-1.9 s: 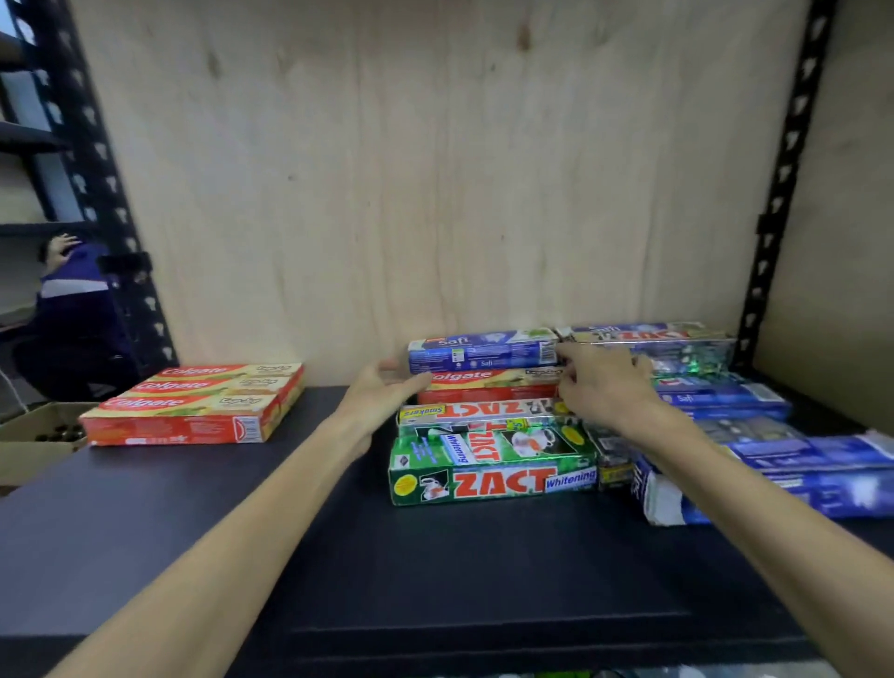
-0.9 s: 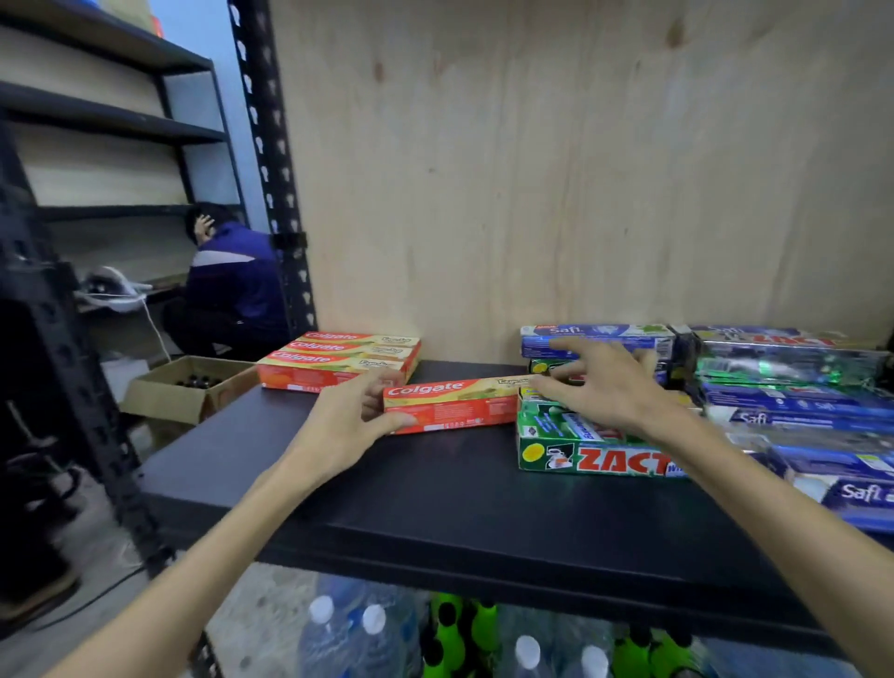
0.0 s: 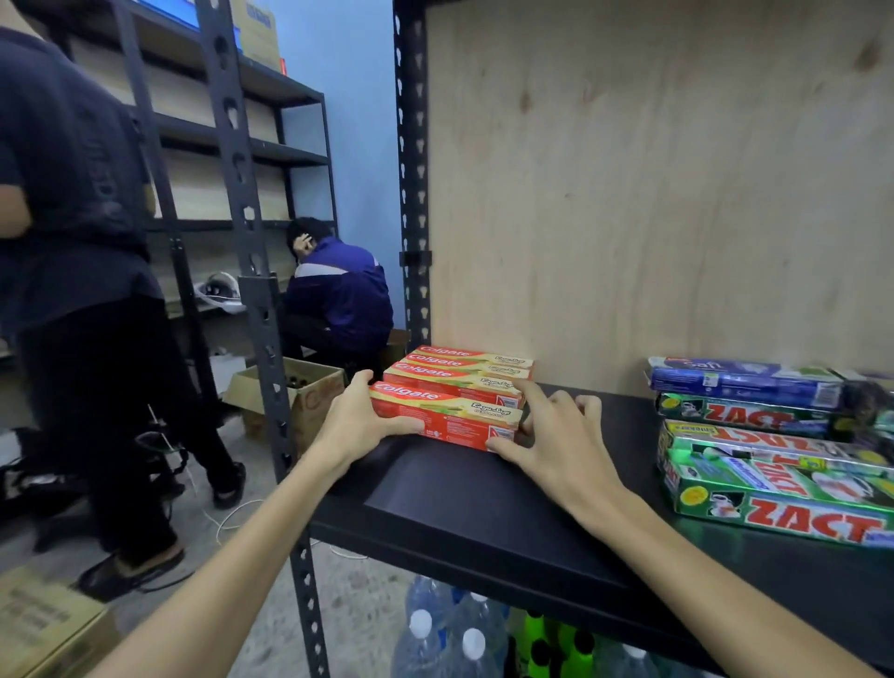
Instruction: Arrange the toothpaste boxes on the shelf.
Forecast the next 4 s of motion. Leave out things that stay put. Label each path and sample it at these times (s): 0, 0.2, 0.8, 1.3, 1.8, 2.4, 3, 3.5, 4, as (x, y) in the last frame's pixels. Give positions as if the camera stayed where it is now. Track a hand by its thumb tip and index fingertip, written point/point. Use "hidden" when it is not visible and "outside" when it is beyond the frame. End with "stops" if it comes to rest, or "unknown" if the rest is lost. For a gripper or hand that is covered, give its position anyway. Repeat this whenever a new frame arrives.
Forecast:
red Colgate toothpaste box: (447, 415) (445, 411) (444, 406) (442, 403) (426, 405) stops
blue Safi toothpaste box: (743, 382) (743, 382) (743, 382) (743, 382) (743, 382) (743, 382) (729, 378) (698, 387) (665, 412)
left hand: (425, 423)/(373, 369) (426, 421)/(370, 367) (423, 411)/(378, 368) (421, 409)/(381, 371) (485, 378)/(454, 335) (687, 377)/(643, 347) (668, 383)/(640, 348) (634, 401)/(614, 375) (595, 412)/(581, 391)
right hand: (489, 427)/(517, 373) (487, 425)/(518, 367) (488, 422)/(533, 363) (484, 421)/(534, 364) (606, 369)/(654, 322) (773, 402)/(832, 353) (783, 396)/(825, 356) (734, 410)/(772, 360) (733, 425)/(749, 387)

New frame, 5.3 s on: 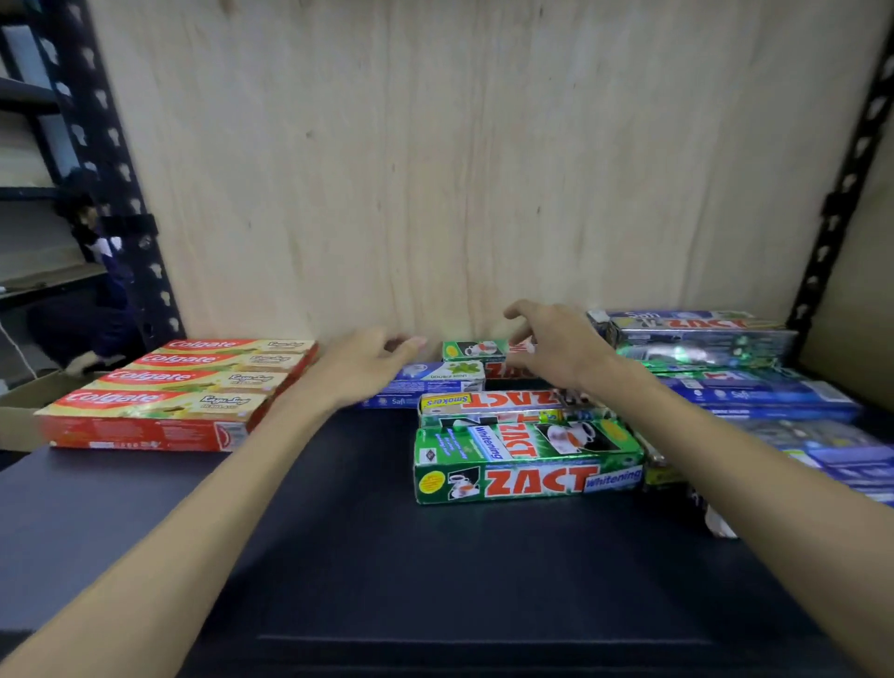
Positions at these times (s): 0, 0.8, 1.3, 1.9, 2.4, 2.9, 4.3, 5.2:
blue Safi toothpaste box: (415, 383) (429, 383) (429, 383) (429, 383) (429, 383) (394, 383) (389, 362) (389, 362)
silver Zact toothpaste box: (701, 338) (694, 338) (689, 341) (718, 341) (735, 335) stops
left hand: (424, 339)/(422, 348) (504, 358)/(480, 332) (503, 371)/(486, 351) (550, 364)/(531, 347) (473, 358)/(460, 346) (347, 400)/(350, 363) (388, 336)/(364, 304) (696, 421)/(687, 403)
right hand: (505, 355)/(506, 309) (690, 357)/(683, 303) (694, 351)/(688, 298) (726, 346)/(718, 301) (661, 348)/(655, 293) (446, 387)/(439, 340) (493, 346)/(500, 300) outside

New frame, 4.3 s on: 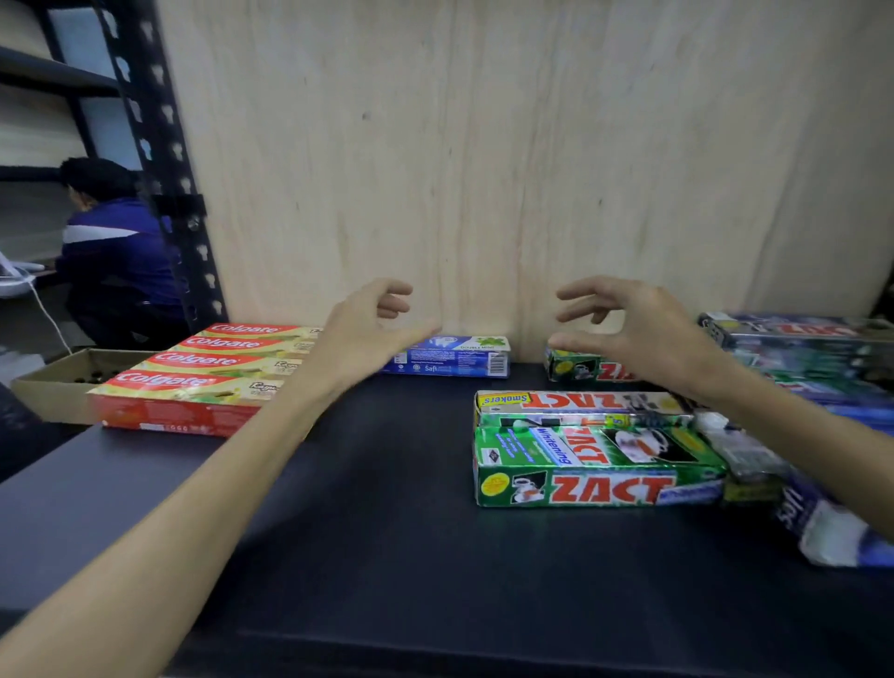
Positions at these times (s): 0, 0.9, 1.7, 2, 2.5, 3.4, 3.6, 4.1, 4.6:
blue Safi toothpaste box: (849, 524) (849, 524) (716, 528) (554, 520) (366, 519) (414, 530) stops
green Zact Whitening toothpaste box: (598, 466) (598, 466) (598, 466) (598, 466) (598, 466) (593, 461) (603, 458) (645, 458) (652, 454)
left hand: (438, 329)/(412, 295) (794, 437)/(778, 415) (672, 648)/(669, 551) (474, 616)/(484, 526) (253, 566)/(274, 477) (558, 460)/(537, 381) (592, 478)/(572, 395) (653, 471)/(629, 393) (664, 464)/(636, 391)
right hand: (554, 344)/(558, 296) outside outside (707, 615)/(719, 498) (508, 580)/(516, 453) (632, 495)/(634, 347) (646, 494)/(648, 346) (721, 498)/(710, 352) (731, 495)/(713, 353)

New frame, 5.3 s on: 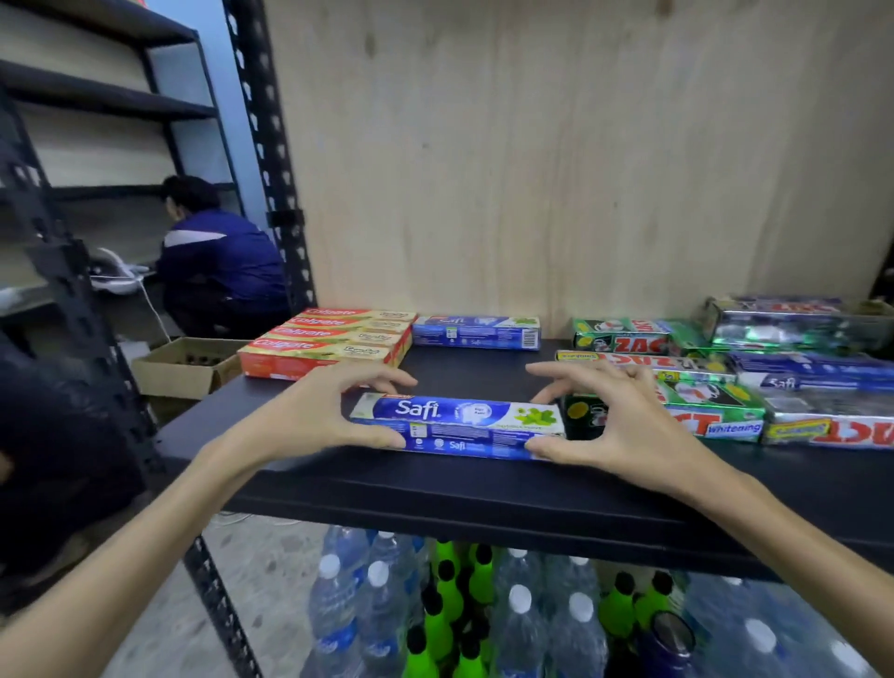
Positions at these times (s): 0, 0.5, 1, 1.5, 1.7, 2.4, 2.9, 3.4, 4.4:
blue Safi toothpaste box: (458, 425) (460, 341) (473, 344) stops
blue Safi toothpaste box: (817, 373) (817, 373) (817, 373) (817, 373) (817, 373) (817, 373) (817, 373) (785, 377) (664, 339)
left hand: (400, 444)/(413, 386) (414, 347)/(418, 314) (438, 353)/(434, 328) (439, 348)/(426, 311) (434, 345)/(429, 314) (470, 313)/(451, 269) (609, 319)/(590, 291) (790, 378)/(755, 335) (655, 309)/(665, 281)
right hand: (532, 447)/(531, 370) (519, 355)/(518, 312) (523, 361)/(511, 321) (519, 352)/(516, 297) (519, 351)/(519, 295) (527, 324)/(532, 281) (743, 329)/(751, 285) outside/(888, 345) (803, 332)/(782, 307)

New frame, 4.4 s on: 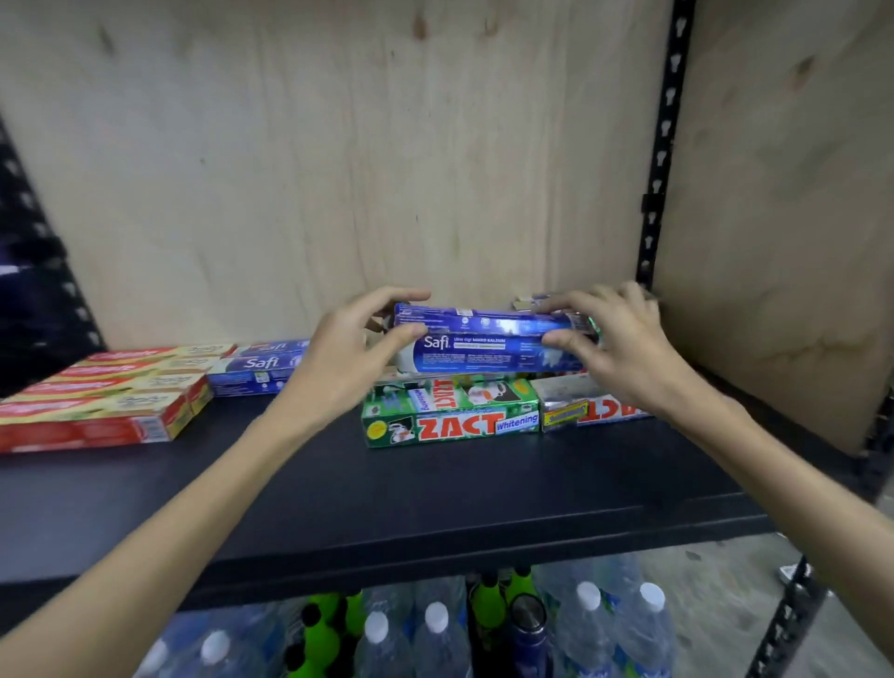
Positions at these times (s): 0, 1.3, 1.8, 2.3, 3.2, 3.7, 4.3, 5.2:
blue Safi toothpaste box: (486, 340) (260, 469) (275, 445) (278, 435) (285, 409) (282, 394) stops
left hand: (421, 323)/(430, 293) (123, 504)/(150, 448) (166, 466)/(182, 421) (187, 456)/(202, 409) (219, 415)/(225, 388) (226, 398)/(207, 361) (236, 405)/(216, 347) (241, 409)/(240, 345)
right hand: (545, 329)/(537, 307) (300, 492)/(318, 405) (308, 452)/(298, 374) (323, 450)/(328, 369) (311, 405)/(324, 329) (319, 394)/(330, 327) (320, 393)/(338, 326) (322, 391)/(345, 329)

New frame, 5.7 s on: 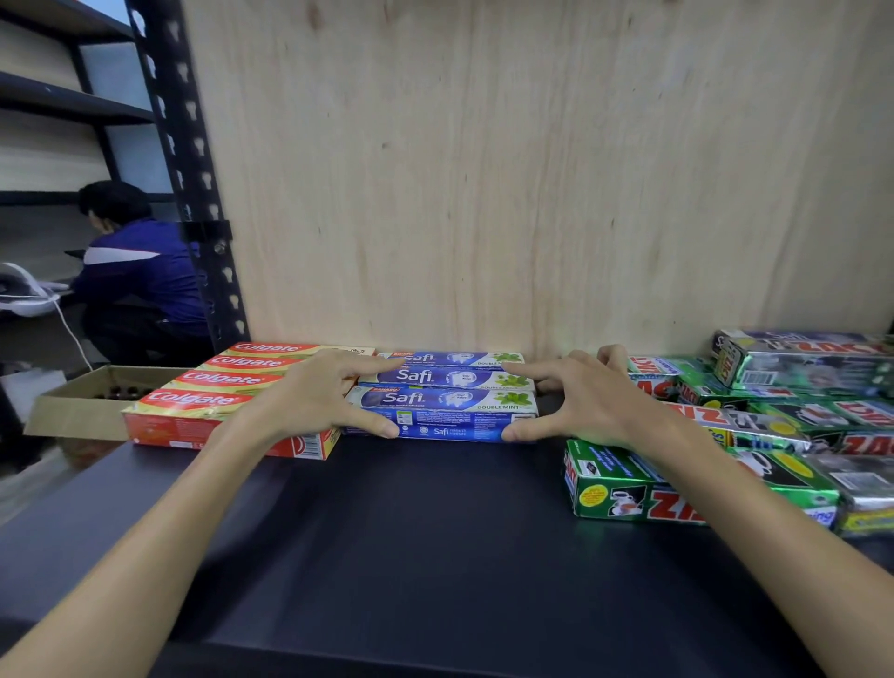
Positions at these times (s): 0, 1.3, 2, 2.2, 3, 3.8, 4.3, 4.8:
silver Zact toothpaste box: (807, 361) (807, 361) (807, 361) (805, 363) (633, 355) (601, 347) stops
left hand: (401, 427)/(403, 358) (546, 376)/(512, 327) (743, 370)/(715, 335) (808, 358)/(764, 309) (591, 356)/(598, 320) (775, 340)/(741, 308) (799, 367)/(756, 322) (780, 352)/(735, 317)
right hand: (500, 426)/(505, 358) (725, 389)/(731, 326) outside outside (731, 366)/(727, 310) (875, 372)/outside (879, 380)/outside outside

